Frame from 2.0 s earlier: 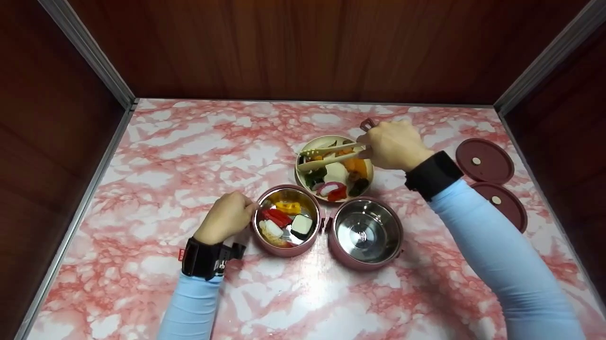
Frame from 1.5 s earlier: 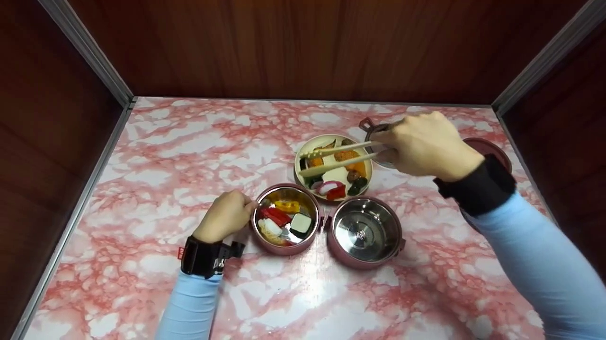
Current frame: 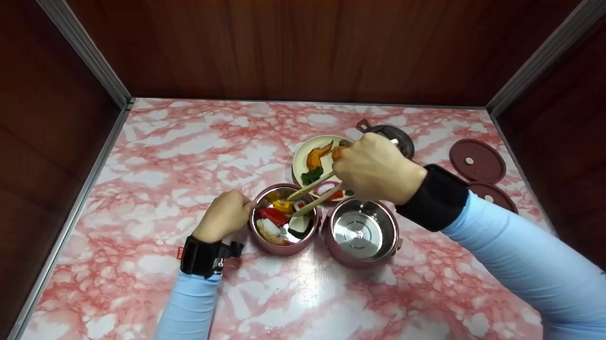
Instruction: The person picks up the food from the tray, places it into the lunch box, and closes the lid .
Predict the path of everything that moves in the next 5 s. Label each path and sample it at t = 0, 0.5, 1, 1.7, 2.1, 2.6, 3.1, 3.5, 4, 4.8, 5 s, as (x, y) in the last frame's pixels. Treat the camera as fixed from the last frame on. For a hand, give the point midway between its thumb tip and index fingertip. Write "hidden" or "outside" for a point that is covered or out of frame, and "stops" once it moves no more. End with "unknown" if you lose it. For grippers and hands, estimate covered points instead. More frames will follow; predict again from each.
cream kitchen tongs: (324, 187) (324, 189) (327, 190) (354, 158) (363, 178) (376, 177) (377, 185) (376, 178) (384, 165) (375, 172) (374, 171)
right hand: (360, 175) (361, 177) (361, 179) (383, 156) (396, 176) (404, 177) (405, 190) (403, 184) (409, 176) (399, 184) (399, 183)

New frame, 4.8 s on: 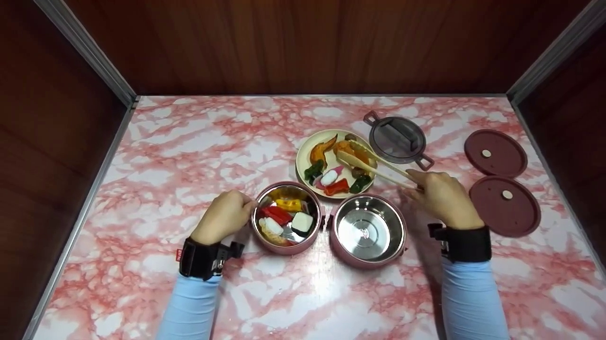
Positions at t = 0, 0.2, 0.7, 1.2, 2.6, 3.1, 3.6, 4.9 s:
cream kitchen tongs: (382, 168) (381, 166) (382, 166) (385, 163) (379, 199) (367, 217) (347, 225) (335, 200)
breaded fried chicken piece: (347, 149) (346, 148) (345, 149) (342, 145) (316, 190) (298, 210) (286, 225) (273, 210)
right hand: (407, 180) (408, 179) (410, 176) (415, 171) (421, 205) (403, 219) (380, 226) (366, 197)

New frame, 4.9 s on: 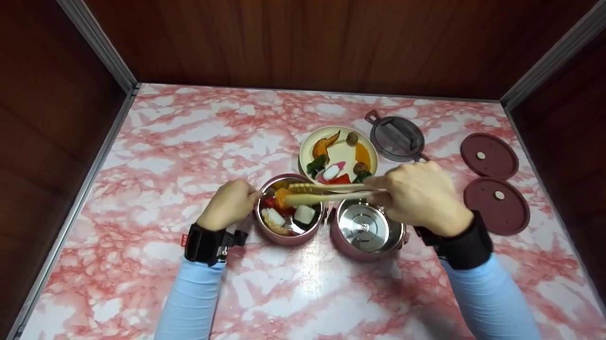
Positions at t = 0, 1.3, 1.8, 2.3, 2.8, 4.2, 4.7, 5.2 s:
cream kitchen tongs: (341, 192) (339, 192) (329, 196) (334, 203) (331, 194) (399, 176) (396, 164) (395, 154)
brown meatball: (361, 168) (361, 168) (361, 168) (361, 168) (361, 168) (361, 168) (362, 162) (354, 151)
right hand: (372, 189) (370, 193) (358, 192) (367, 194) (359, 190) (428, 186) (428, 171) (425, 159)

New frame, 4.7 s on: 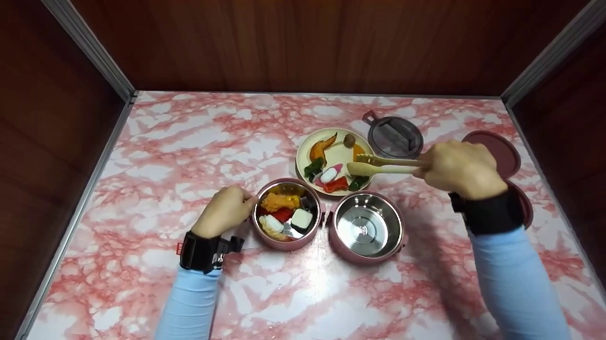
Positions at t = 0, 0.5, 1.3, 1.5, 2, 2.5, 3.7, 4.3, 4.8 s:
cream kitchen tongs: (392, 166) (390, 156) (340, 212) (338, 208) (328, 209) (331, 210) (388, 170) (396, 175) (393, 175)
brown meatball: (359, 164) (350, 154) (294, 222) (292, 220) (283, 222) (288, 230) stops
left hand: (261, 203) (261, 203) (261, 203) (261, 203) (261, 203) (260, 204) (262, 202) (261, 195) (354, 222)
right hand: (425, 173) (421, 161) (375, 208) (372, 205) (360, 207) (362, 208) (421, 179) (424, 184) (423, 183)

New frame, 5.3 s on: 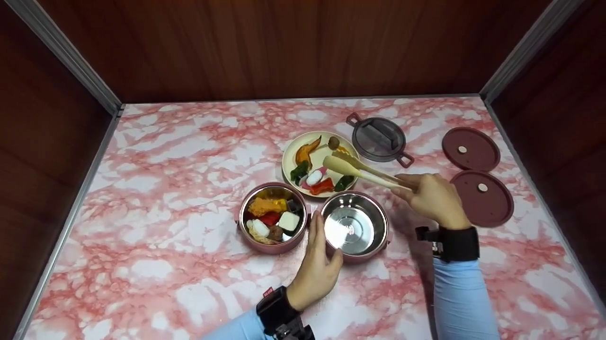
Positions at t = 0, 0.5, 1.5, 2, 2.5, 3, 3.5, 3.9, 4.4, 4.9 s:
cream kitchen tongs: (368, 171) (353, 163) (339, 154) (329, 156) (333, 148) (332, 145) (338, 144) (350, 144) (369, 142) (405, 154)
glazed chicken wing: (305, 152) (305, 152) (305, 152) (296, 149) (298, 146) (297, 147) (302, 149) (306, 152) (313, 152) (330, 151)
right hand: (396, 180) (377, 167) (367, 164) (356, 162) (365, 146) (366, 139) (374, 134) (385, 141) (399, 137) (440, 155)

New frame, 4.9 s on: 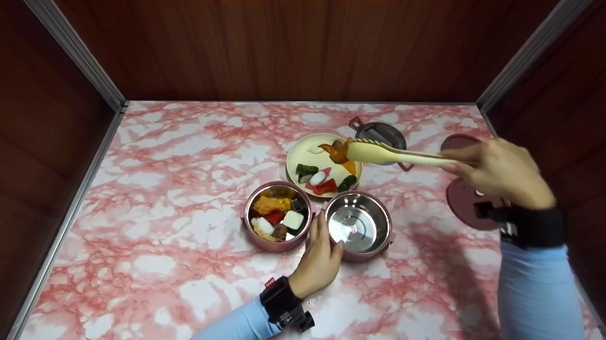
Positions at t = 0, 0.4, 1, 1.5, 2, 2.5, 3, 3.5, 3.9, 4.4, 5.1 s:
cream kitchen tongs: (410, 156) (430, 204) (433, 231) (435, 233) (415, 227) (396, 231) (385, 174) (364, 177) stops
glazed chicken wing: (336, 151) (353, 197) (352, 222) (355, 226) (356, 237) (351, 243) stops
right hand: (443, 157) (469, 205) (468, 228) (473, 230) (448, 226) (427, 227) (422, 183) (392, 183) stops

